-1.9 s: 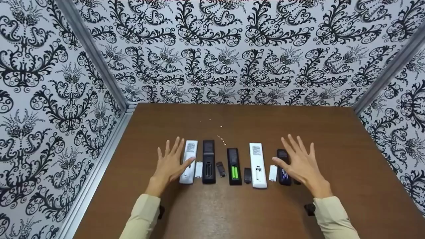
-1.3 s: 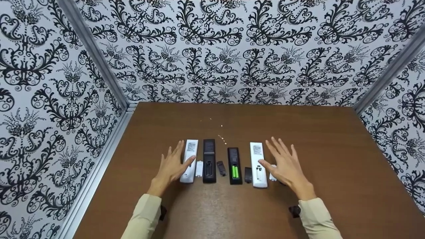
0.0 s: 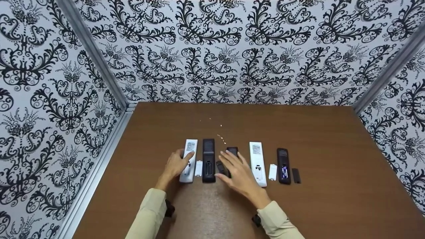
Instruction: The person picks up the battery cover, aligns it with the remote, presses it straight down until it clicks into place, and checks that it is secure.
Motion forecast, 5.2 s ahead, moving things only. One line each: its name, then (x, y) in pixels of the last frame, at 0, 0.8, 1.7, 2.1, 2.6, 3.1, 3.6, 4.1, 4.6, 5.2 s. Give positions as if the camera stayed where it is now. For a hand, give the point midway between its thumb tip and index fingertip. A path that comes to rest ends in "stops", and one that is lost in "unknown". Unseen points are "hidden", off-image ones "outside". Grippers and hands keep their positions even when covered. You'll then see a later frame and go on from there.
white battery cover: (199, 169) (199, 169) (199, 167) (198, 166) (198, 166) (194, 165) (189, 167) (188, 168) (187, 170) (186, 171)
right hand: (219, 167) (204, 173) (196, 174) (198, 178) (197, 176) (195, 176) (191, 169) (189, 165) stops

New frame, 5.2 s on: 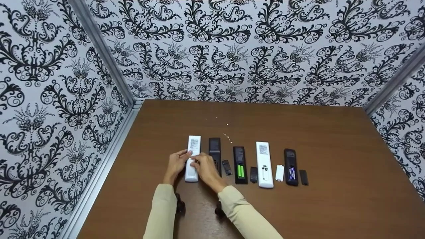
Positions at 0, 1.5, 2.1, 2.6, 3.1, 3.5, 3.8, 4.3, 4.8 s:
left hand: (191, 152) (191, 152) (193, 152) (194, 153) (194, 153) (202, 149) (208, 149) (215, 149) (218, 155)
right hand: (192, 163) (196, 161) (196, 161) (197, 163) (197, 166) (203, 165) (211, 165) (223, 168) (229, 174)

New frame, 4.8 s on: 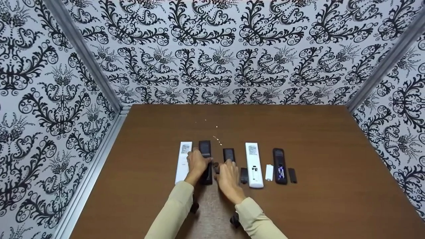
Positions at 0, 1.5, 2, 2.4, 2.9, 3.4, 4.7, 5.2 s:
black battery cover: (216, 168) (214, 166) (214, 163) (213, 165) (208, 170) stops
right hand: (220, 176) (211, 175) (215, 168) (213, 163) (209, 166) (207, 167) (211, 163) (211, 163)

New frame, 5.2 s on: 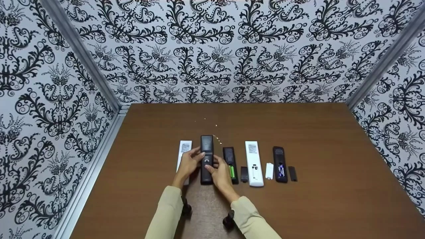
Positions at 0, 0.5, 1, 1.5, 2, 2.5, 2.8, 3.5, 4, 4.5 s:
left hand: (204, 152) (204, 152) (207, 153) (206, 156) (205, 154) (216, 153) (224, 155) (233, 157) (232, 158) (228, 156)
right hand: (211, 162) (211, 162) (211, 163) (211, 163) (213, 166) (224, 168) (233, 170) (242, 178) (250, 182) (241, 179)

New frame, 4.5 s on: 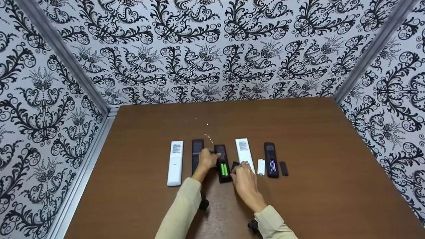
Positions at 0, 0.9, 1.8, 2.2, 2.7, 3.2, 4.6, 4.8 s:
black battery cover: (235, 167) (232, 166) (226, 170) (225, 171) stops
right hand: (234, 177) (232, 170) (225, 165) stops

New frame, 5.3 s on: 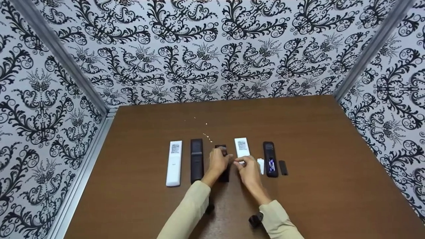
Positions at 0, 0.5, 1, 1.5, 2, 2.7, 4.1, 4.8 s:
white battery cover: (261, 166) (261, 166) (261, 165) (260, 165) (259, 162) (257, 162) (248, 169) (247, 169)
left hand: (231, 154) (243, 157) (247, 158) (248, 158) (244, 156) stops
right hand: (236, 164) (251, 165) (260, 171) (260, 174) (257, 170) (258, 167) (248, 164) (248, 162)

